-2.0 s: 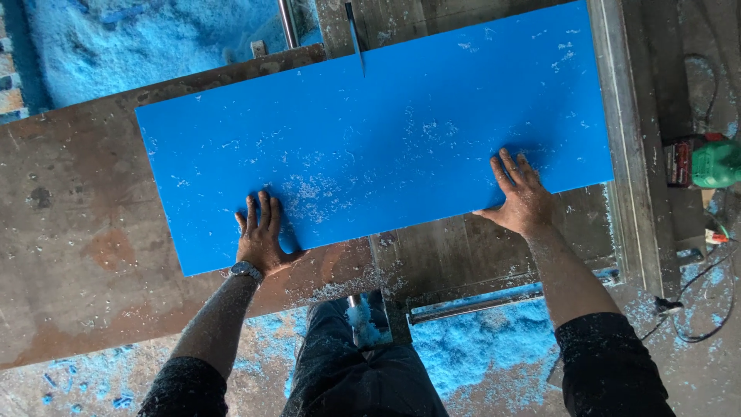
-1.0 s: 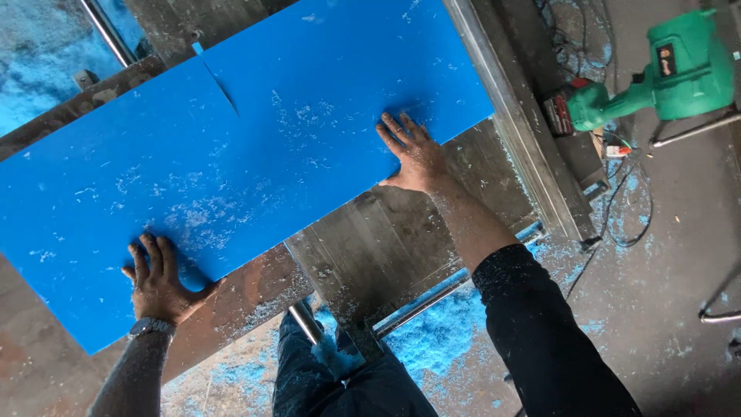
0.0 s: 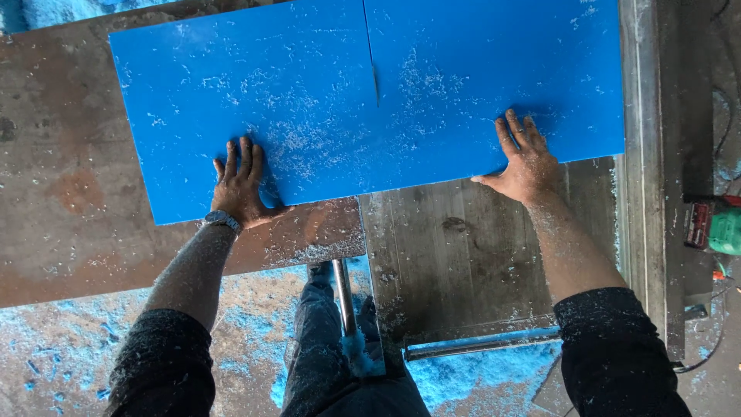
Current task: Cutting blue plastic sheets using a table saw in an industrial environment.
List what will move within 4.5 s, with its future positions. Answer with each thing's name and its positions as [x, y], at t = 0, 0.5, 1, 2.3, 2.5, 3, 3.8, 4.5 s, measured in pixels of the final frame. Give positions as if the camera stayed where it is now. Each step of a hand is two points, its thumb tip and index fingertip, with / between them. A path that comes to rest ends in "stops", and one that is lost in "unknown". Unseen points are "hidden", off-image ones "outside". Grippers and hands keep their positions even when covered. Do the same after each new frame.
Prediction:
blue plastic sheet: [318, 102] [329, 90] [323, 82] [265, 34] [259, 21] [277, 6] [305, 20] outside
left hand: [287, 211]/[258, 146] [296, 200]/[265, 133] [297, 194]/[266, 125] [280, 142]/[255, 70] [275, 126]/[254, 55] [298, 107]/[280, 41] outside outside
right hand: [478, 178]/[498, 122] [486, 172]/[513, 116] [491, 159]/[511, 99] [514, 91]/[545, 33] [562, 52]/[570, 60] [524, 279]/[511, 292] [260, 182]/[257, 183] [235, 107]/[231, 118]

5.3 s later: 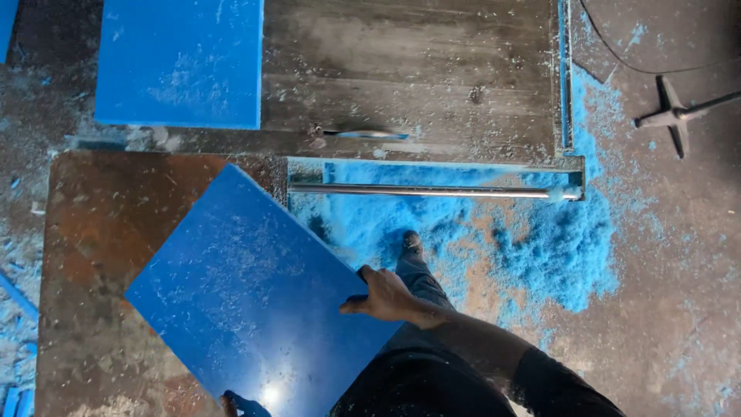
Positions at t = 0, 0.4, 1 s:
blue plastic sheet: [264, 299] [368, 210] [552, 117]
right hand: [341, 313]/[362, 286] [476, 251]/[477, 240] [618, 166]/[605, 176]

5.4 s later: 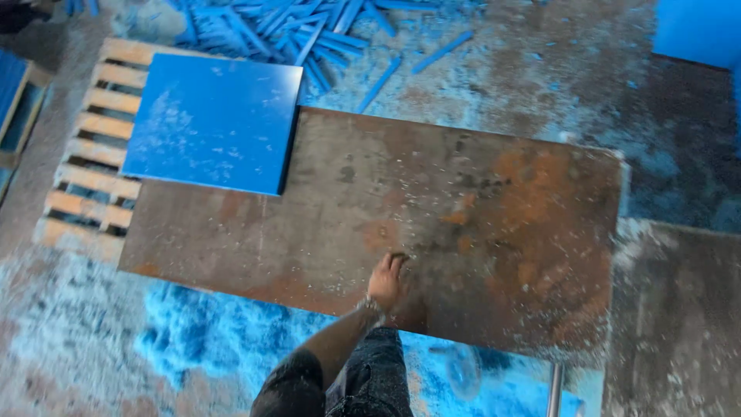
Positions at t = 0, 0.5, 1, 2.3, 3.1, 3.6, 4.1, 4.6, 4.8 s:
left hand: [411, 283]/[402, 256] outside outside outside outside outside outside outside outside

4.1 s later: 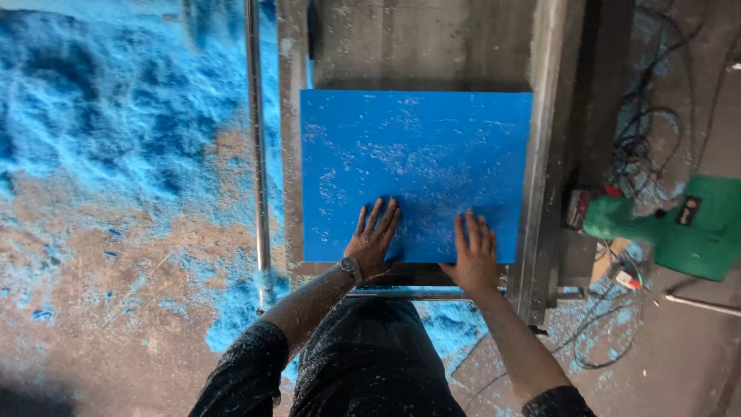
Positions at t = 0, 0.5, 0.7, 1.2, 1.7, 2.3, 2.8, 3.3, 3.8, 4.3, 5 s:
blue plastic sheet: [413, 176] [394, 167] [399, 169] [413, 172] [411, 165] [409, 161] [414, 159] [414, 155] [414, 152] [414, 153] [417, 142]
left hand: [389, 253]/[398, 210] [396, 257]/[401, 202] [394, 257]/[401, 202] [398, 258]/[402, 204] [395, 255]/[400, 199] [397, 250]/[400, 194] [398, 248]/[403, 191] [398, 244]/[406, 186] [397, 241]/[405, 183] [396, 240]/[402, 181] [394, 231]/[403, 170]
right hand: [439, 262]/[455, 218] [433, 254]/[449, 206] [431, 253]/[450, 207] [429, 254]/[449, 210] [429, 250]/[447, 205] [432, 247]/[448, 201] [433, 246]/[451, 199] [435, 244]/[455, 195] [436, 240]/[456, 192] [432, 240]/[451, 190] [431, 232]/[454, 180]

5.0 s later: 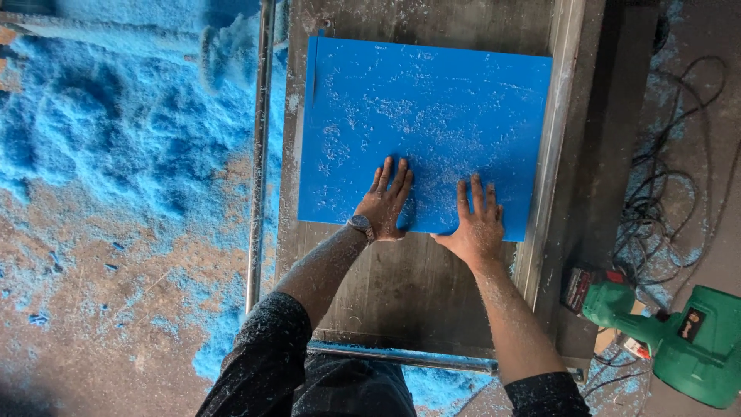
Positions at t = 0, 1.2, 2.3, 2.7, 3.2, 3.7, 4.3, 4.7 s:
blue plastic sheet: [423, 138] [433, 108] [453, 69] [436, 54] outside stops
left hand: [398, 233]/[410, 170] [408, 215]/[419, 147] [415, 160]/[427, 89] [407, 148]/[420, 69] [438, 153]/[436, 131] outside/[317, 408] [132, 399]/[145, 384] outside/[13, 296]
right hand: [436, 235]/[461, 182] [446, 220]/[472, 163] [446, 163]/[480, 106] [442, 176]/[468, 146] [404, 390]/[417, 363] [403, 367]/[426, 347] outside/[272, 408] [107, 341]/[134, 335]

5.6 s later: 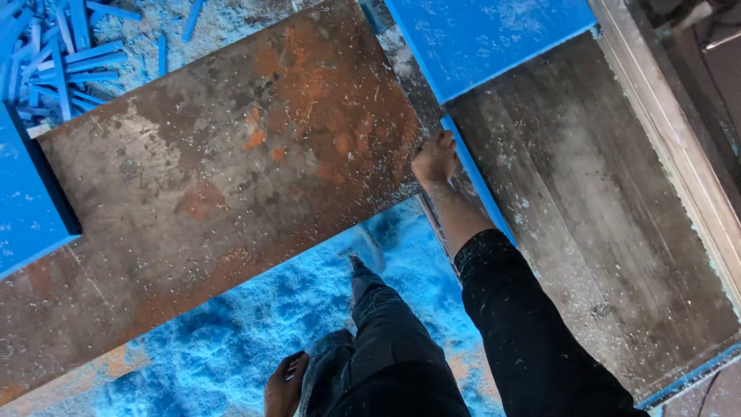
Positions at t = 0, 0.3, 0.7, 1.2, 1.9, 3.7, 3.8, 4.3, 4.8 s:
blue plastic sheet: [489, 30] [489, 30] [489, 30] [489, 30] [489, 30] [230, 196] [206, 204] [260, 215] [262, 166]
narrow blue plastic strip: [478, 181] [465, 159] [345, 164] [175, 93] outside hidden hidden hidden hidden
left hand: [305, 360]/[302, 357] [278, 325]/[274, 334] [278, 226]/[277, 231] [166, 122]/[176, 130] [380, 4]/[369, 30] [121, 249]/[135, 265] [102, 257]/[122, 272] [70, 253]/[85, 265] [118, 205]/[124, 213]
right hand: [421, 148]/[440, 133] [437, 126]/[454, 117] [323, 113]/[335, 117] [314, 146]/[317, 154] [367, 116]/[390, 98] unknown

